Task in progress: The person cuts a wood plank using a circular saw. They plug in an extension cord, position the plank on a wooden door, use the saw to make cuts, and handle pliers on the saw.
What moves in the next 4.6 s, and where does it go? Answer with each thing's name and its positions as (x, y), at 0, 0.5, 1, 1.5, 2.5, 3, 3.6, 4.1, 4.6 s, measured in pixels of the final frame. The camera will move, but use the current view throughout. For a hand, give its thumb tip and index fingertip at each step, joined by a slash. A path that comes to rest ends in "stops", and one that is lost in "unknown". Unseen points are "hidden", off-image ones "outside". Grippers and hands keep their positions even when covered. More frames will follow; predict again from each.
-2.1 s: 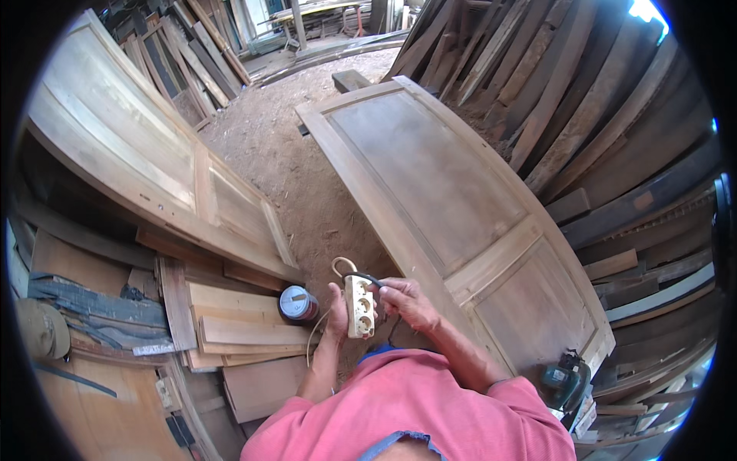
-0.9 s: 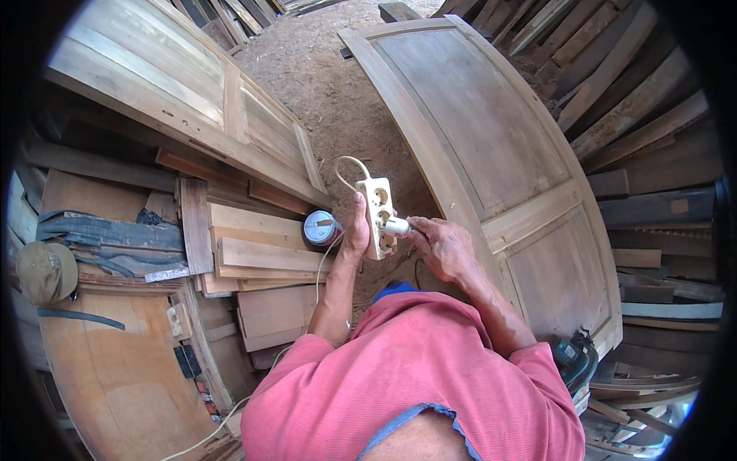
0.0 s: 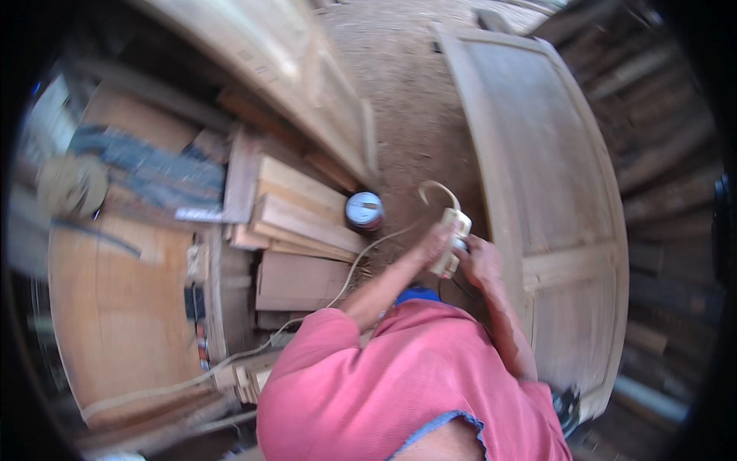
cream extension power strip: (450, 243) (454, 249) (444, 284) (444, 284) hidden hidden hidden hidden hidden
white plug with black cord: (458, 244) (456, 251) (444, 285) (444, 285) hidden hidden hidden hidden hidden
reddish wooden guide plank with crosspiece: (242, 176) (242, 176) (242, 176) (233, 179) (412, 225) (555, 330) (546, 359) (556, 359) (557, 366)
teal circular saw: (564, 407) (564, 407) (564, 407) (564, 407) (564, 407) (564, 407) (564, 407) (560, 411) (539, 442)
left hand: (455, 221)/(462, 234) (387, 270)/(388, 277) (236, 257)/(235, 268) (189, 222)/(193, 228) (243, 225)/(245, 215) (480, 289)/(480, 291) (485, 346)/(493, 337) (500, 354)/(501, 341) (507, 371)/(505, 358)
right hand: (457, 251)/(464, 245) (452, 260)/(455, 258) (462, 291)/(467, 297) (465, 277)/(466, 285) (446, 291)/(445, 291) (504, 352)/(497, 345) (527, 377)/(519, 374) (549, 409)/(560, 414) (536, 445)/(533, 443)

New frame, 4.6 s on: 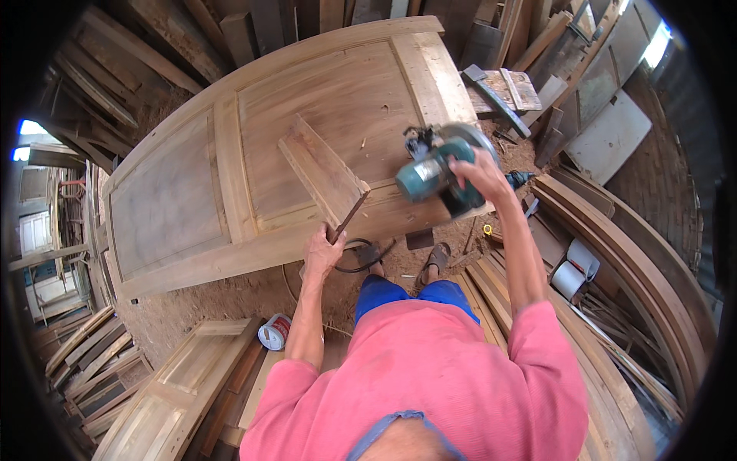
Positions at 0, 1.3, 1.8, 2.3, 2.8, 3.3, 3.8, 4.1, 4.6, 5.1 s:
reddish wooden guide plank with crosspiece: (324, 173) (449, 168) (462, 164) (465, 164) (465, 164) (465, 164) (465, 164) (465, 164) (465, 164) (459, 155)
teal circular saw: (447, 165) (505, 267) (511, 266) (510, 266) (510, 263) (522, 261) (529, 246) (531, 245) (523, 239) (522, 241)
left hand: (346, 234)/(332, 239) (418, 241)/(437, 220) (430, 240)/(454, 221) stops
right hand: (455, 165)/(455, 166) (505, 269)/(504, 270) (509, 270)/(508, 270) (508, 270)/(507, 270) (507, 268)/(507, 266) (519, 268)/(520, 264) (523, 262)/(524, 256) (525, 263)/(525, 257) (517, 261)/(517, 247) (515, 261)/(516, 251)

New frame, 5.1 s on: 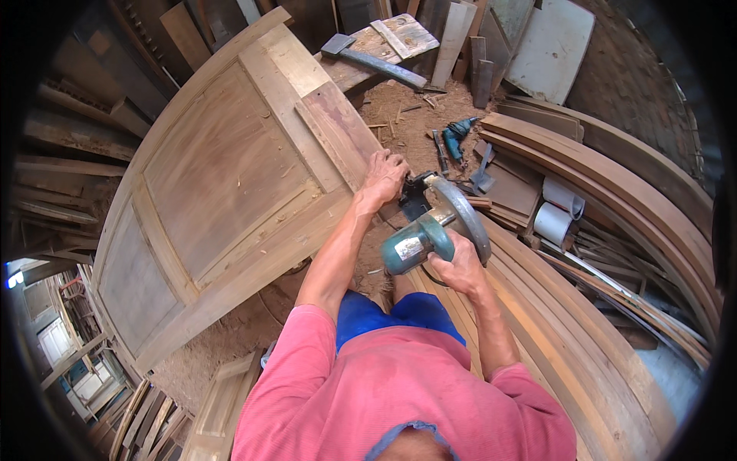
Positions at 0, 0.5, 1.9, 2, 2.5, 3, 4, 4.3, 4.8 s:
teal circular saw: (438, 227) (435, 228) (439, 229) (436, 228) (438, 227) (428, 227) (407, 223) (403, 219) (403, 215)
left hand: (400, 176)/(408, 163) (393, 224)/(394, 204) (344, 250)/(357, 225) (346, 251)/(357, 224) (351, 250)/(351, 220) (351, 249)/(334, 212) stops
right hand: (433, 255)/(436, 240) (434, 258)/(435, 242) (438, 253)/(438, 238) (435, 252)/(435, 237) (438, 254)/(437, 238) (431, 255)/(431, 241) (412, 256)/(412, 243) (408, 251)/(407, 238) (408, 245)/(407, 232)

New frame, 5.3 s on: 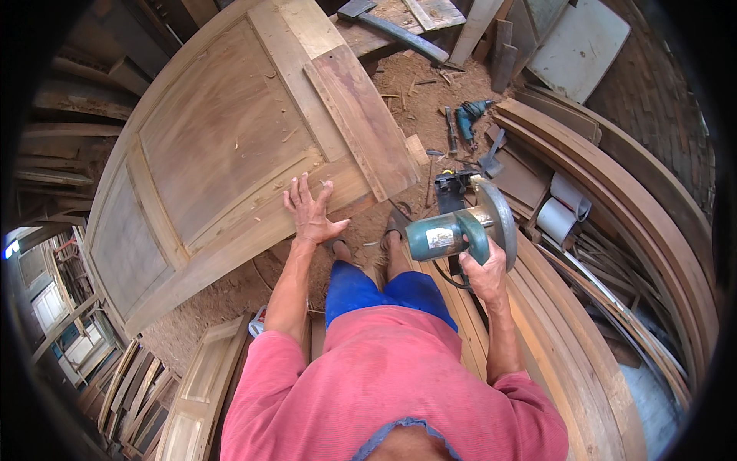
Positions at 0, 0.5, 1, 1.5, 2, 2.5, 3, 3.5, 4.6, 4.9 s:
teal circular saw: (465, 224) (460, 217) (455, 216) (455, 217) (455, 217) (454, 218) (446, 214) (448, 212) (422, 207) (414, 206)
left hand: (344, 225)/(332, 184) (342, 226)/(331, 184) (343, 226)/(332, 184) (342, 226)/(332, 183) (342, 226)/(332, 184) (343, 226)/(331, 184) (367, 221)/(355, 171) (372, 218)/(364, 175) (343, 227)/(335, 184) (344, 228)/(336, 185)
right hand: (462, 255)/(466, 240) (458, 242)/(461, 229) (454, 242)/(456, 228) (453, 244)/(456, 231) (454, 243)/(456, 229) (454, 250)/(455, 235) (444, 242)/(446, 228) (446, 240)/(445, 225) (424, 241)/(429, 231) (418, 243)/(421, 234)

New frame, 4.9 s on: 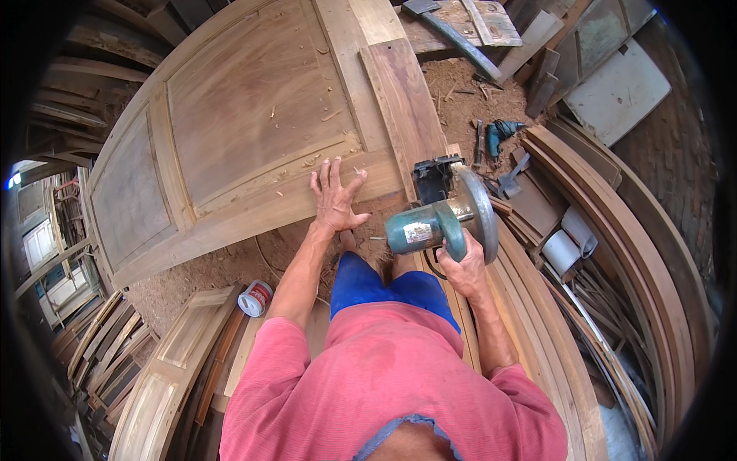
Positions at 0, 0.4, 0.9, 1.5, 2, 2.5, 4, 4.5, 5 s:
teal circular saw: (444, 213) (441, 204) (436, 195) (432, 186) (431, 181) (430, 176) (423, 150) (422, 135) (424, 129)
right hand: (441, 250)/(445, 241) (437, 242)/(440, 230) (431, 232)/(434, 220) (429, 222)/(431, 210) (427, 215)/(429, 203) (425, 210)/(425, 193) (416, 181)/(416, 166) (407, 162)/(409, 145) (399, 148)/(402, 131)

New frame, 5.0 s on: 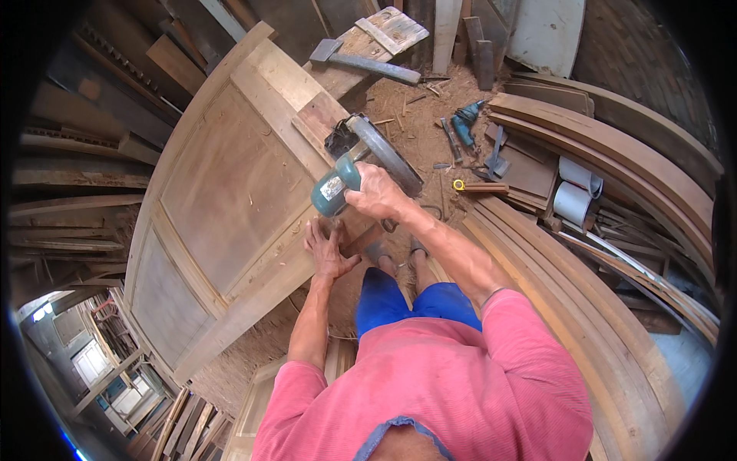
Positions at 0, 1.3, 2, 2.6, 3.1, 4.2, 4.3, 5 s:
teal circular saw: (365, 165) (460, 219) (465, 215) (456, 224) (475, 237) (452, 259) (447, 260) (457, 257)
left hand: (358, 259)/(340, 221) (357, 260)/(341, 224) (352, 263)/(337, 225) (352, 262)/(337, 225) (351, 263)/(331, 223) (405, 252)/(425, 259) (404, 254)/(423, 261) (405, 252)/(410, 257)
right hand: (350, 191)/(349, 175) (449, 251)/(453, 232) (457, 250)/(460, 232) (451, 265)/(453, 245) (466, 269)/(468, 251) (431, 289)/(435, 278) (424, 293)/(427, 279) (434, 267)/(444, 258)

